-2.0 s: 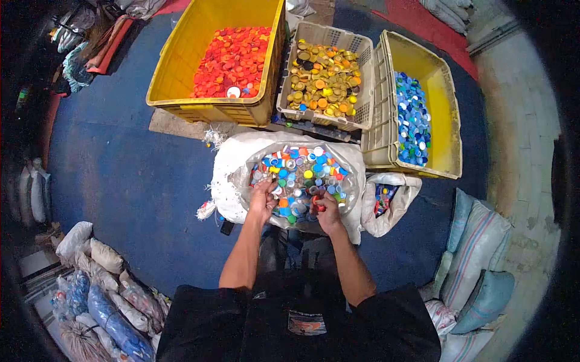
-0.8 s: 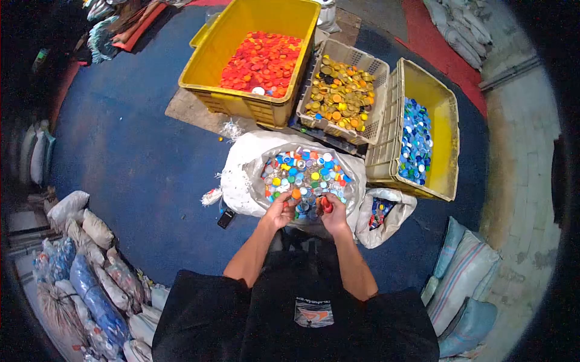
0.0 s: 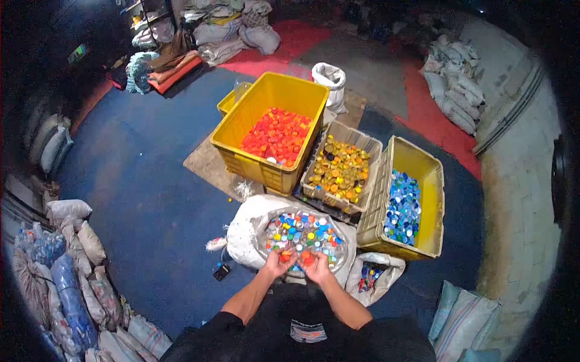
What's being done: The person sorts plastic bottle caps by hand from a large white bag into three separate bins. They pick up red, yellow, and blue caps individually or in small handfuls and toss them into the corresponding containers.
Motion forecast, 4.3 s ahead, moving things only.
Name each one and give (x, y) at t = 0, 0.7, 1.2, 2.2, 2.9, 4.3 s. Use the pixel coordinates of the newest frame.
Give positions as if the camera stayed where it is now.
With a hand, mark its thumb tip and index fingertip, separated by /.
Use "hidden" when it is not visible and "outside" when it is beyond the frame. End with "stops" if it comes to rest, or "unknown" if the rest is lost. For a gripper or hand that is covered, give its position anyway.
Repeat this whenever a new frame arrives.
left hand: (283, 248)/(291, 246) (265, 156)/(274, 160) (266, 241)/(263, 239) (287, 261)/(285, 260) (297, 264)/(294, 256) (300, 256)/(295, 247)
right hand: (313, 251)/(305, 250) (324, 171)/(330, 162) (343, 274)/(345, 270) (320, 253)/(325, 247) (327, 249)/(328, 246) (306, 253)/(301, 252)

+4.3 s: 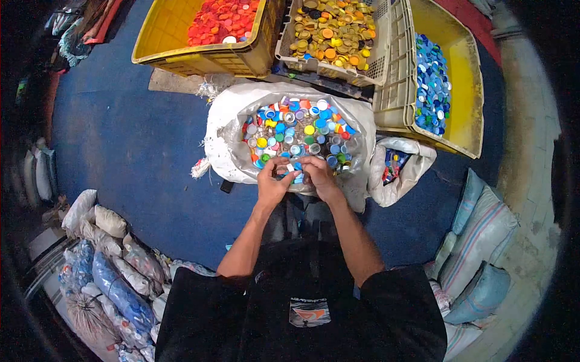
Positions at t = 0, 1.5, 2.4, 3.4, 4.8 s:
handful of blue bottle caps: hidden (331, 176) (294, 138) (310, 162) (311, 171)
left hand: (297, 173)/(286, 160) (287, 149)/(286, 136) (251, 171)/(253, 180) (280, 135)/(273, 123) (282, 131)/(273, 123)
right hand: (305, 165)/(298, 164) (329, 165)/(329, 167) (289, 140)/(295, 129) (311, 153)/(303, 148) (307, 156)/(304, 161)

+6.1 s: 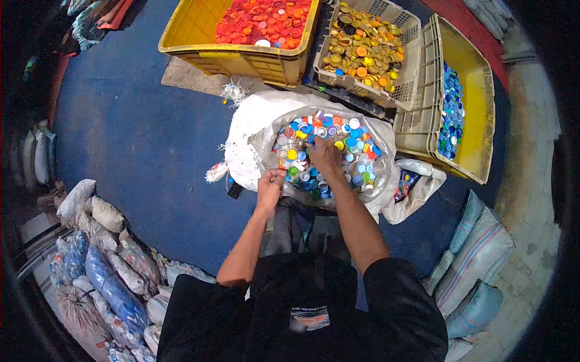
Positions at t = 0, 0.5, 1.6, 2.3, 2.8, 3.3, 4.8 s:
handful of blue bottle caps: (314, 143) (351, 183) (356, 187) (375, 188) (399, 228) hidden hidden
small handful of blue bottle caps: hidden (307, 151) (312, 143) (323, 173) (370, 205) hidden hidden
left hand: (285, 173)/(284, 173) (315, 151)/(308, 143) (316, 145)/(311, 140) (321, 158)/(332, 152) (377, 196)/(377, 196) (516, 154)/(512, 159) (305, 209)/(307, 212)
right hand: (309, 146)/(316, 144) (357, 170)/(350, 178) (362, 171)/(355, 181) (390, 177)/(374, 168) (408, 223)/(402, 214) (507, 192)/(504, 177) (352, 149)/(360, 138)

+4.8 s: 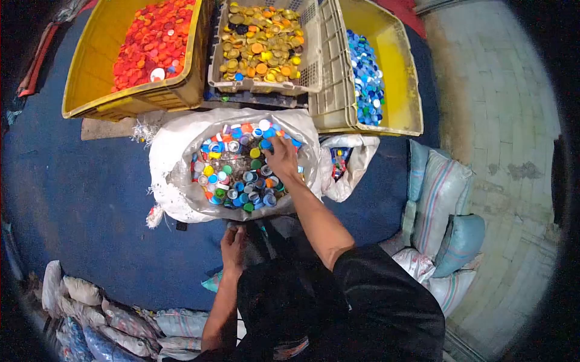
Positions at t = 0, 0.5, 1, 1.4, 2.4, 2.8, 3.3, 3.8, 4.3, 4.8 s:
handful of blue bottle caps: hidden (266, 143) (300, 175) (309, 182) (271, 135) (269, 136) (310, 185) (313, 182) (294, 163) (280, 142)
small handful of blue bottle caps: hidden hidden hidden hidden (242, 194) (255, 167) (270, 137) (269, 136) (259, 154) (247, 191)
left hand: (242, 228)/(245, 229) (253, 205)/(254, 207) (274, 146)/(268, 136) (274, 139)/(268, 129) (236, 175)/(239, 183) (246, 170)/(246, 173) (268, 145)/(268, 135) (270, 141)/(270, 134) (256, 153)/(257, 145) (240, 180)/(246, 176)
right hand: (268, 152)/(273, 138) (265, 146)/(271, 139) (306, 173)/(302, 167) (308, 172)/(304, 169) (272, 136)/(274, 126) (267, 140)/(271, 134) (317, 183)/(309, 173) (317, 179)/(310, 172) (289, 161)/(292, 156) (278, 150)/(283, 138)

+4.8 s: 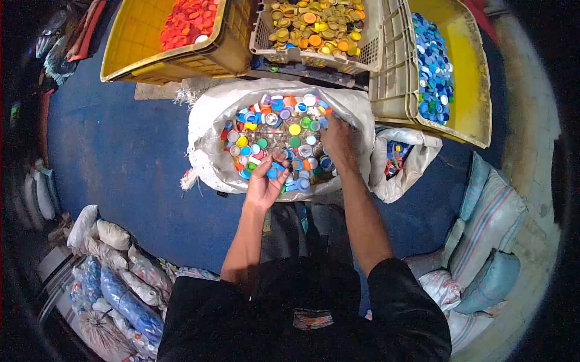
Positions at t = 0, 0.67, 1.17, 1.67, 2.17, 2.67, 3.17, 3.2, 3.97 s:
handful of blue bottle caps: (324, 122) (347, 187) (375, 198) hidden hidden hidden hidden hidden hidden
small handful of blue bottle caps: (275, 171) (276, 174) (346, 184) hidden hidden hidden hidden hidden hidden
handful of red bottle caps: hidden hidden hidden hidden hidden (334, 141) (352, 153) (353, 154) (381, 175)
left hand: (268, 157)/(276, 153) (274, 158)/(280, 154) (353, 169)/(358, 178) (524, 76)/(480, 76) (286, 180)/(292, 191) (275, 195)/(280, 200) (266, 192)/(269, 196) (267, 191)/(270, 195) (336, 139)/(340, 135)
right hand: (322, 130)/(329, 118) (361, 181)/(344, 157) (391, 194)/(381, 187) (521, 159)/(513, 146) (343, 169)/(346, 167) (331, 141)/(338, 136) (332, 142)/(336, 136) (333, 142)/(337, 136) (392, 168)/(385, 166)

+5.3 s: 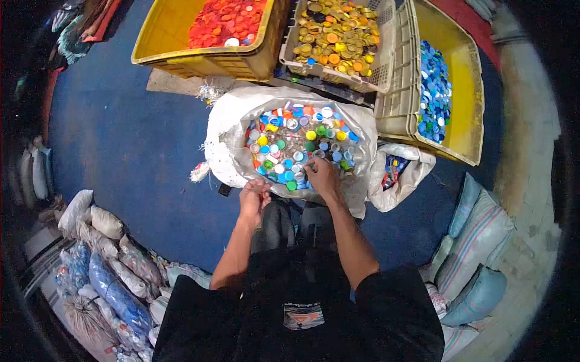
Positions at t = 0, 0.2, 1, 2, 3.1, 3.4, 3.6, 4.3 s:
handful of red bottle caps: (314, 167) (305, 163) (277, 154) (324, 176) (310, 111) (328, 138) (328, 166) (277, 102)
handful of red and orange bottle caps: (262, 192) hidden hidden hidden (252, 170) (255, 168) (266, 172) (241, 99)
left hand: (262, 180)/(263, 181) (262, 182)/(262, 180) (256, 166)/(253, 168) (287, 118)/(284, 116) (251, 161)/(257, 154) (251, 156)/(259, 150) (260, 158)/(271, 153) (217, 76)/(231, 73)
right hand: (307, 168)/(310, 163) (285, 160)/(288, 154) (276, 158)/(278, 148) (326, 156)/(322, 166) (312, 109)/(316, 109) (334, 122)/(325, 127) (335, 151)/(328, 155) (295, 77)/(276, 86)

